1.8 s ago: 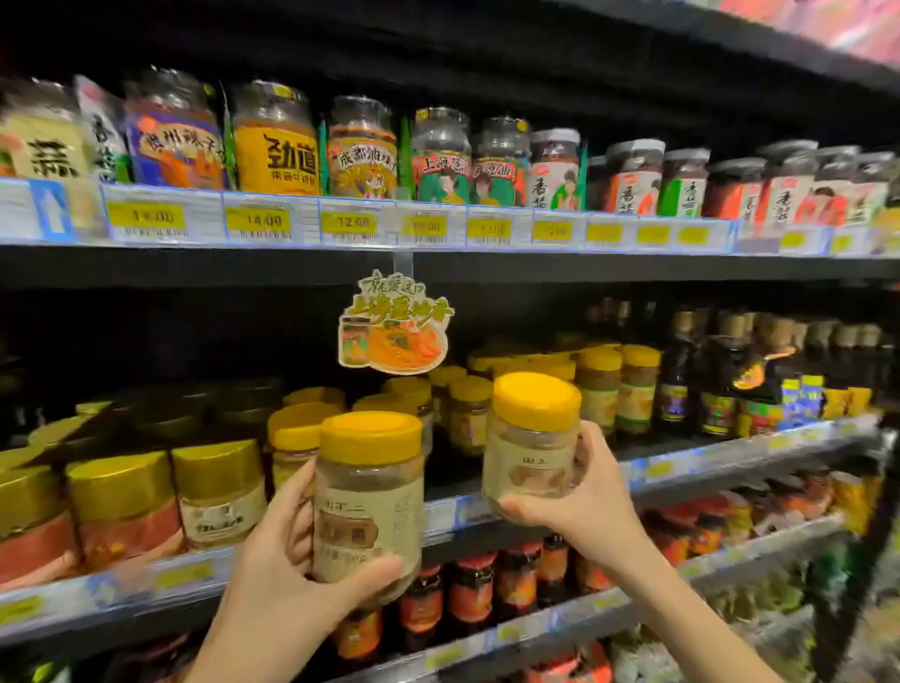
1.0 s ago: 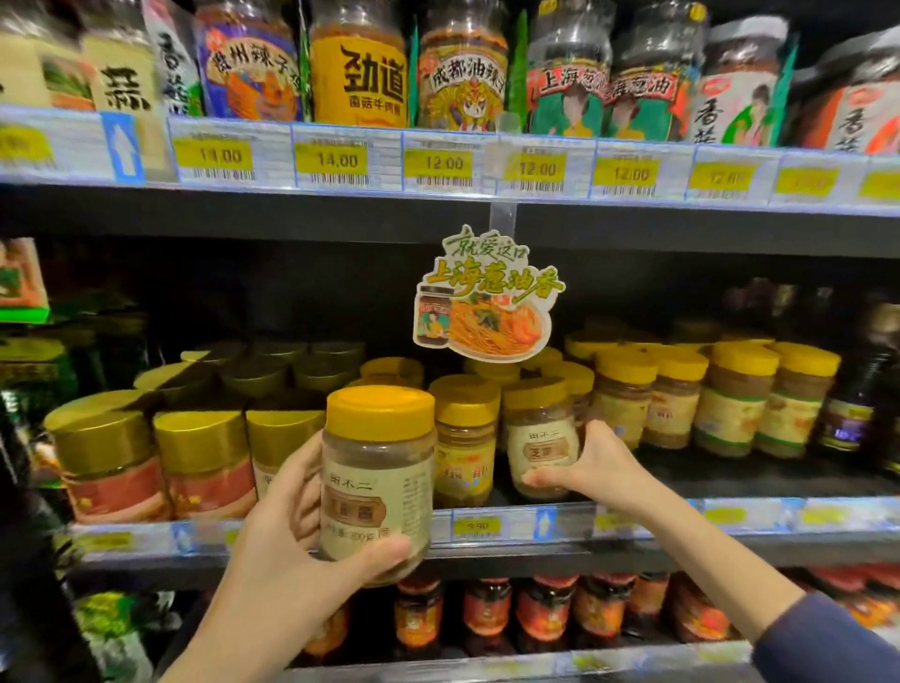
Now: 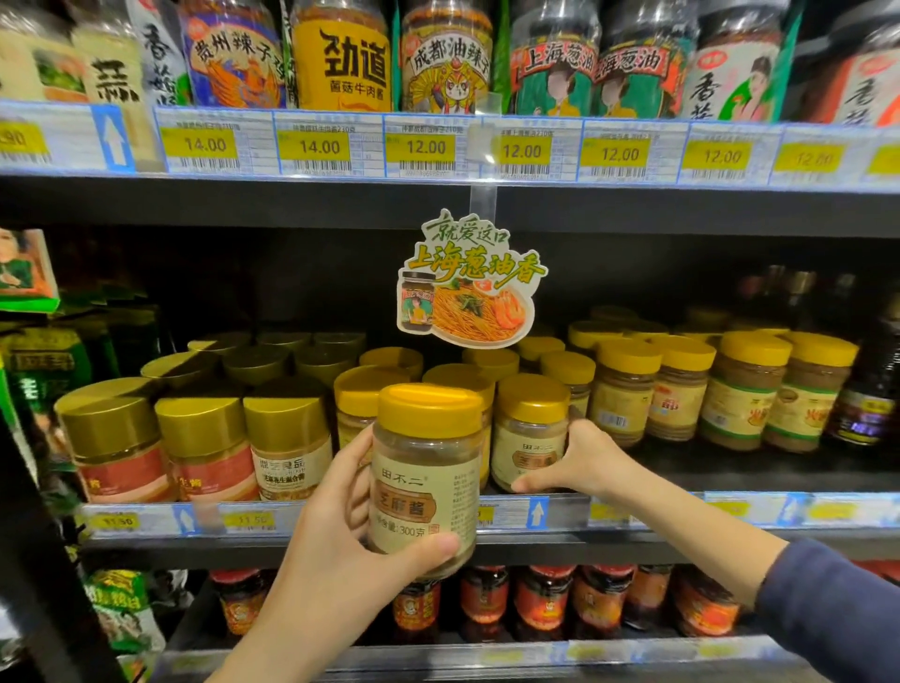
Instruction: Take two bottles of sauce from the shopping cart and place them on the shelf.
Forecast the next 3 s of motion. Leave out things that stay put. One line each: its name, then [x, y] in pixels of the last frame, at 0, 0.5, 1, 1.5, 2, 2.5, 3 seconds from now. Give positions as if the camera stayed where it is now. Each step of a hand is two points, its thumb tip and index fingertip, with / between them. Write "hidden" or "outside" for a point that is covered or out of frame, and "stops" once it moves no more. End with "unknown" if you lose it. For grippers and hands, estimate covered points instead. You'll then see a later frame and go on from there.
short sesame paste jar with yellow lid and cream label: [426, 479] [596, 412] [677, 379] [631, 423] [613, 434] stops
left hand: [461, 567]/[391, 412] [645, 478]/[564, 360] [718, 460]/[626, 323] [546, 546]/[509, 499] [532, 570]/[500, 497] [539, 565]/[515, 473] outside/[225, 641]
right hand: [505, 490]/[528, 440] [620, 442]/[604, 322] [688, 390]/[658, 297] [635, 442]/[620, 360] [617, 458]/[605, 375] [646, 478]/[626, 387] outside/[465, 577]

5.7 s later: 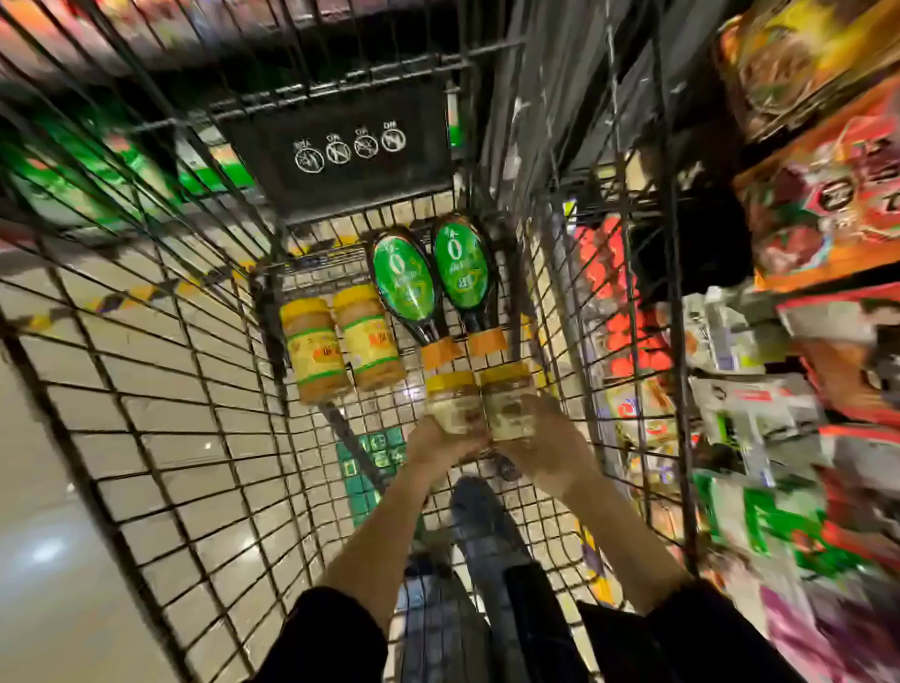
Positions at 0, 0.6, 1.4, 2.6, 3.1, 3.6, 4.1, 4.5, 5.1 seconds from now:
short sesame paste jar with yellow lid and cream label: [509, 403] [510, 400] [480, 412] hidden hidden hidden hidden hidden hidden
short sesame paste jar with yellow lid and cream label: [454, 408] [424, 430] [352, 445] hidden hidden hidden hidden hidden hidden
left hand: [498, 444]/[461, 433] [456, 460]/[442, 443] [392, 485]/[380, 448] unknown
right hand: [488, 435]/[517, 402] [509, 436]/[523, 411] [463, 442]/[481, 424] unknown

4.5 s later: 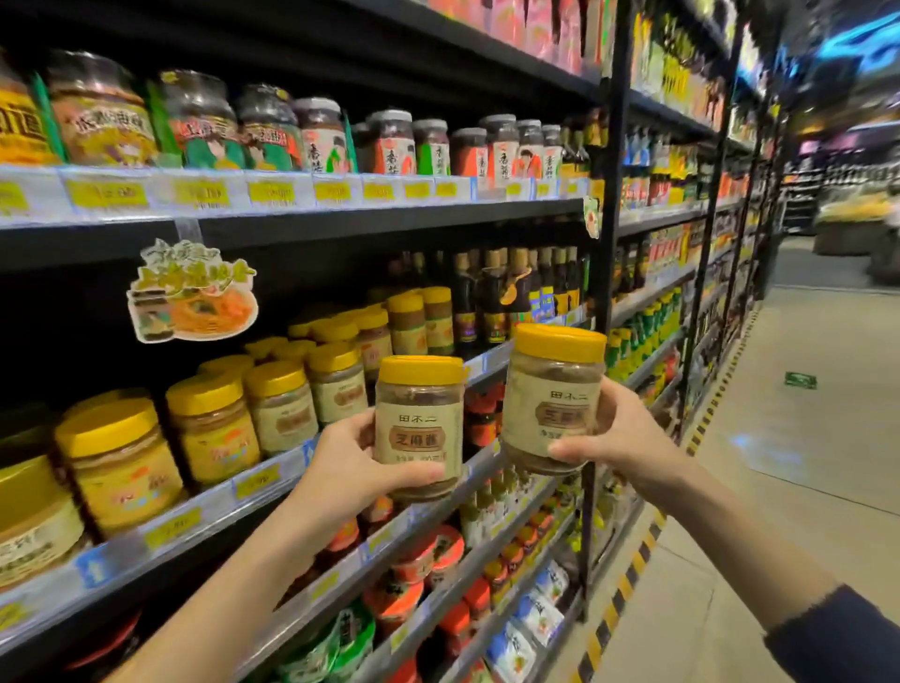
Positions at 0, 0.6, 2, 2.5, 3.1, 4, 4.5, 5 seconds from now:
short sesame paste jar with yellow lid and cream label: [553, 399] [470, 326] [383, 365] stops
short sesame paste jar with yellow lid and cream label: [419, 425] [413, 348] [376, 360] [394, 346] [456, 319] [439, 327] [431, 342] [434, 339]
left hand: [442, 475]/[424, 419] [429, 385]/[399, 357] [391, 402]/[348, 376] [411, 381]/[364, 360] [464, 353]/[427, 331] [430, 423]/[382, 374] [426, 427]/[374, 382] [419, 432]/[370, 389]
right hand: [546, 455]/[540, 383] [477, 357]/[459, 320] [402, 399]/[371, 376] [413, 337]/[385, 303] [451, 312]/[405, 295] [432, 333]/[401, 300] [425, 352]/[393, 320] [429, 350]/[392, 319]

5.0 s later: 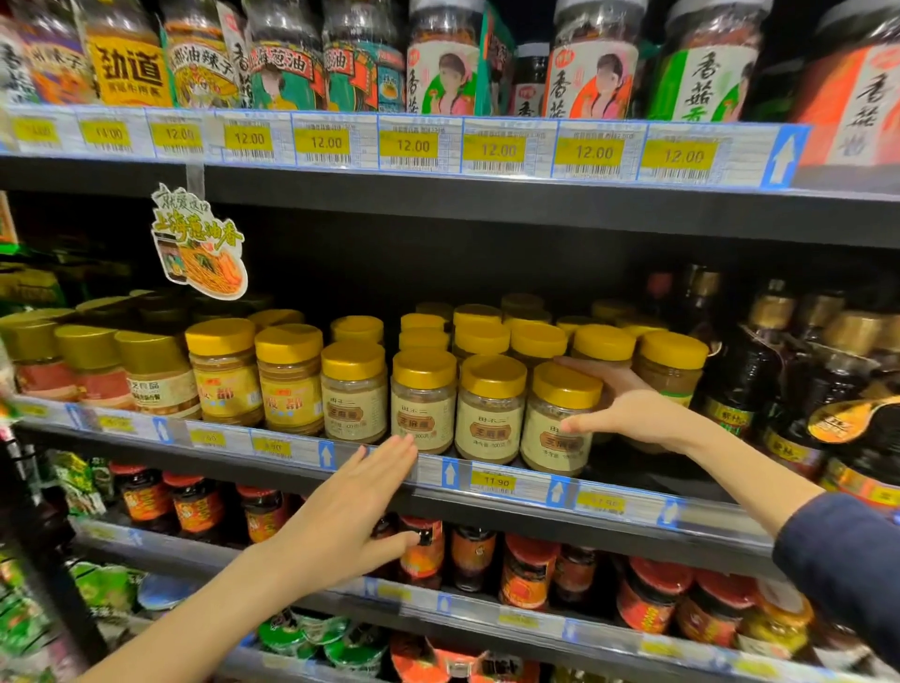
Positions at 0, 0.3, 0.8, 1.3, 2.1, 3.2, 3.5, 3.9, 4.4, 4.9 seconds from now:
left hand: [425, 532]/[420, 432] [417, 528]/[418, 434] [122, 629]/[169, 517] outside outside outside outside outside outside outside
right hand: [552, 430]/[549, 356] [566, 432]/[564, 354] [380, 576]/[368, 486] outside outside outside outside outside outside outside

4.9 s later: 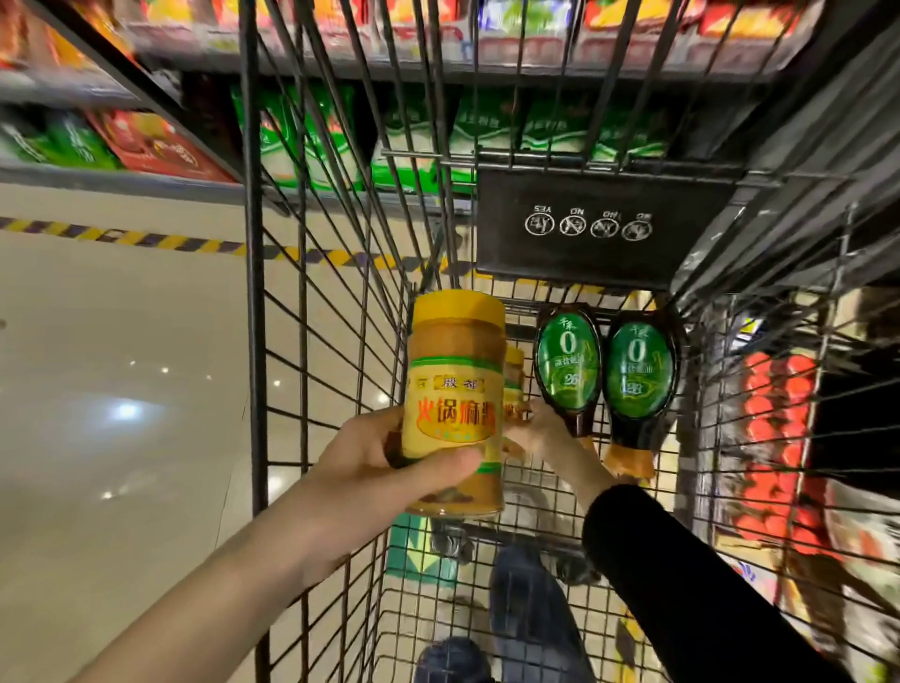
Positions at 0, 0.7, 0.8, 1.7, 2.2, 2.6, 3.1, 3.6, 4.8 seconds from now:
tall hotpot sauce jar with yellow-green label: [454, 403] [415, 412] [408, 403] hidden hidden hidden hidden hidden hidden
tall hotpot sauce jar with yellow-green label: [512, 391] [508, 383] [519, 367] hidden hidden hidden hidden hidden hidden
left hand: [482, 460]/[485, 434] [437, 483]/[446, 445] [454, 483]/[441, 439] unknown
right hand: [488, 428]/[500, 418] [482, 411]/[493, 403] [492, 404]/[508, 392] unknown

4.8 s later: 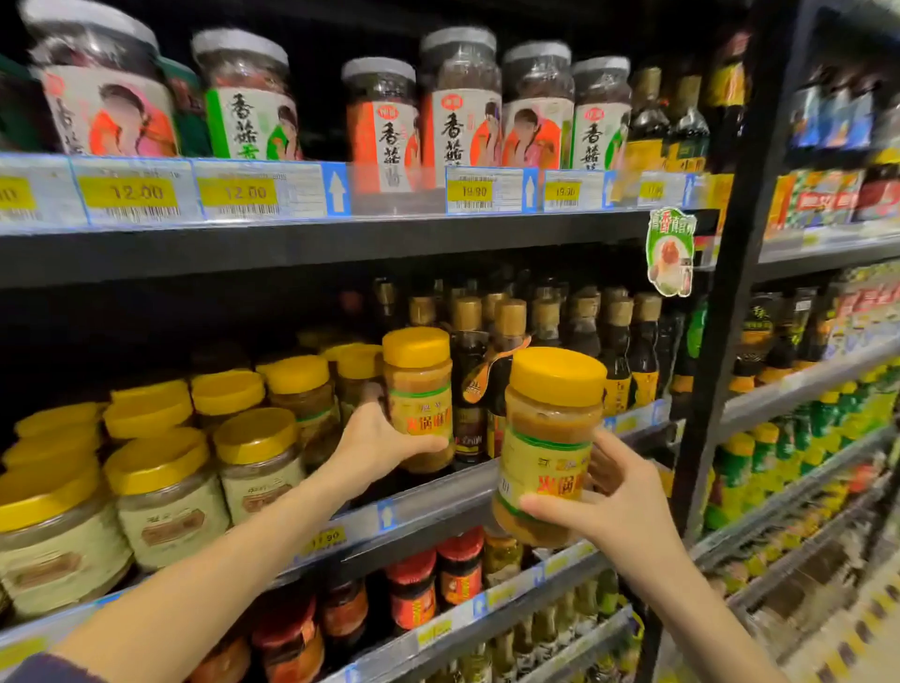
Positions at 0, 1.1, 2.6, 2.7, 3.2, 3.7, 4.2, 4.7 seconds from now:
tall hotpot sauce jar with yellow-green label: [419, 399] [409, 419] stops
tall hotpot sauce jar with yellow-green label: [547, 446] [479, 429] [349, 409] [349, 422] [343, 440] [342, 440] [350, 442] [350, 442]
left hand: [451, 441]/[401, 392] [437, 469]/[413, 434] [373, 369]/[363, 346] [372, 387]/[362, 358] [359, 415]/[359, 385] [355, 417]/[353, 357] [211, 579]/[220, 484] outside
right hand: [514, 510]/[542, 426] [454, 483]/[479, 417] [394, 531]/[406, 461] [406, 538]/[414, 482] [416, 531]/[418, 478] [426, 523]/[417, 477] [437, 536]/[416, 465] outside/[201, 649]

